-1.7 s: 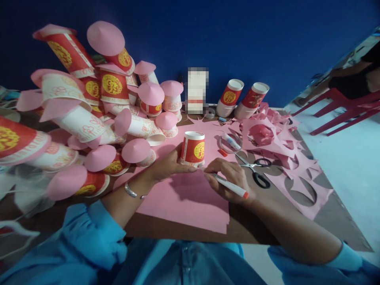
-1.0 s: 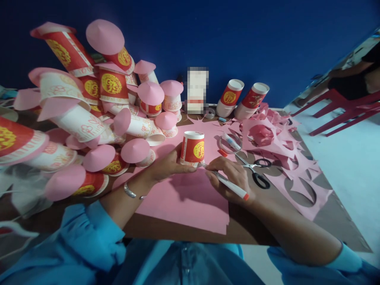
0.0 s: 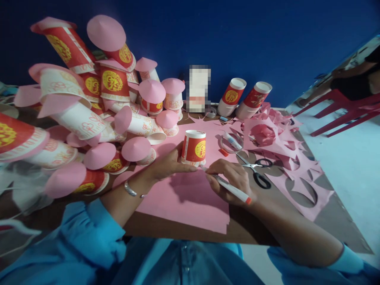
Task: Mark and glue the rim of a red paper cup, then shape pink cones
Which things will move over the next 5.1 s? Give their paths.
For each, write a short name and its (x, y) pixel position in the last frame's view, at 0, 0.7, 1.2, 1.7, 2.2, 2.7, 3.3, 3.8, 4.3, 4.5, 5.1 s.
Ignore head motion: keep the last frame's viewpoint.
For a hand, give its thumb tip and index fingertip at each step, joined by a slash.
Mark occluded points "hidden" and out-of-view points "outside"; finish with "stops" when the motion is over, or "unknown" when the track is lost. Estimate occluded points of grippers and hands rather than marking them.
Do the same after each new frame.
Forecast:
white marker with red end: (232, 189) (231, 188) (232, 188) (236, 172) (227, 180) (233, 191) (230, 188) (228, 187) (229, 185) (228, 185) (231, 188)
right hand: (207, 174)/(207, 176) (207, 174)/(206, 175) (207, 176)/(206, 178) (218, 166)/(215, 154) (209, 171)/(208, 159) (208, 182)/(206, 176) (207, 178)/(207, 175) (205, 176)/(206, 175) (206, 174)/(207, 173) (205, 175)/(207, 174) (208, 176)/(209, 176)

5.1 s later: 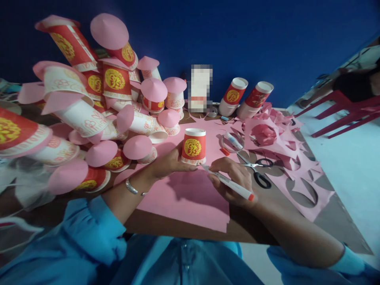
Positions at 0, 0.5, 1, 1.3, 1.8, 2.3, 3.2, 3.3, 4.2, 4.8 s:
left hand: (200, 169)/(200, 146) (200, 170)/(201, 145) (199, 170)/(201, 146) (198, 169)/(201, 147) (198, 166)/(201, 146) (198, 167)/(199, 143) (197, 162)/(201, 145) (196, 161)/(202, 147) (200, 163)/(202, 154) (200, 166)/(204, 155)
right hand: (209, 174)/(210, 174) (207, 173)/(208, 172) (208, 174)/(209, 174) (212, 174)/(212, 169) (208, 176)/(208, 170) (207, 177)/(206, 173) (211, 172)/(212, 165) (212, 170)/(212, 163) (208, 178)/(207, 173) (209, 176)/(208, 173)

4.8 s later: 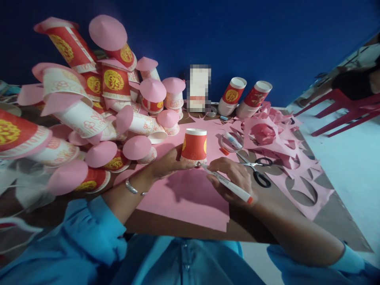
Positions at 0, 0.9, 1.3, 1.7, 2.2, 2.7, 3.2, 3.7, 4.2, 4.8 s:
left hand: (200, 166)/(203, 155) (199, 165)/(202, 152) (199, 167)/(202, 152) (201, 167)/(203, 153) (199, 165)/(201, 149) stops
right hand: (208, 176)/(207, 173) (210, 177)/(209, 175) (208, 176)/(207, 175) (208, 175)/(207, 175) (211, 177)/(210, 172) (209, 174)/(208, 165) (210, 174)/(210, 170) (209, 174)/(208, 172) stops

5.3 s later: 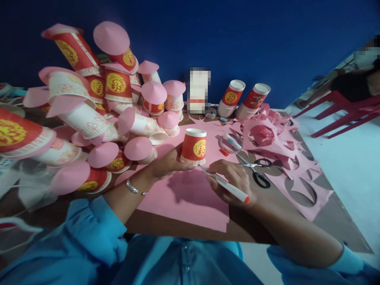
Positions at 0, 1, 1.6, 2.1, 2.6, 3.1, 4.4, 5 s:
right hand: (208, 175)/(207, 176) (208, 177)/(208, 177) (210, 172)/(209, 164) (209, 176)/(207, 172) (207, 176)/(205, 174) (209, 174)/(207, 171) (206, 175)/(205, 174) (207, 177)/(205, 176)

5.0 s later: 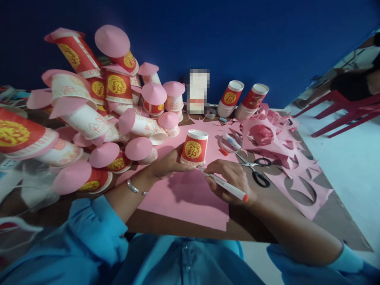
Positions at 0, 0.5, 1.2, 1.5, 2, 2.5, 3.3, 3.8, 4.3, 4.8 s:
white marker with red end: (229, 187) (230, 177) (229, 185) (229, 185) (228, 185) (227, 185) (228, 184) (228, 185) (228, 186) (230, 187)
left hand: (196, 170)/(200, 152) (195, 161)/(202, 144) (195, 163)/(200, 149) (198, 162)/(202, 152) (197, 167)/(202, 149) stops
right hand: (206, 176)/(205, 175) (210, 168)/(210, 161) (208, 174)/(206, 171) (209, 174)/(207, 172) (208, 174)/(206, 172) (207, 174)/(206, 172) (207, 174)/(206, 172) stops

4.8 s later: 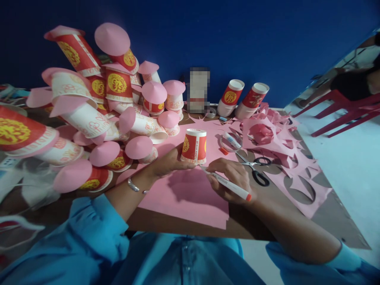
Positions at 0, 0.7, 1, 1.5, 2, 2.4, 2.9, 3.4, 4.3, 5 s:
white marker with red end: (230, 186) (228, 180) (230, 183) (227, 182) (226, 177) (222, 168) (224, 162) (231, 137) (206, 105) (215, 112)
left hand: (198, 167)/(201, 150) (196, 163)/(201, 146) (197, 163)/(202, 147) (193, 158)/(200, 139) (194, 162)/(199, 149) (197, 164)/(199, 150) (196, 158)/(199, 149) (196, 158)/(198, 148) (193, 160)/(196, 142) (194, 160)/(196, 146)
right hand: (209, 175)/(207, 174) (209, 171)/(206, 164) (209, 174)/(207, 169) (210, 174)/(204, 167) (213, 172)/(204, 166) (209, 166)/(202, 163) (210, 163)/(206, 157) (218, 138)/(214, 130) (206, 109)/(201, 104) (209, 116)/(204, 111)

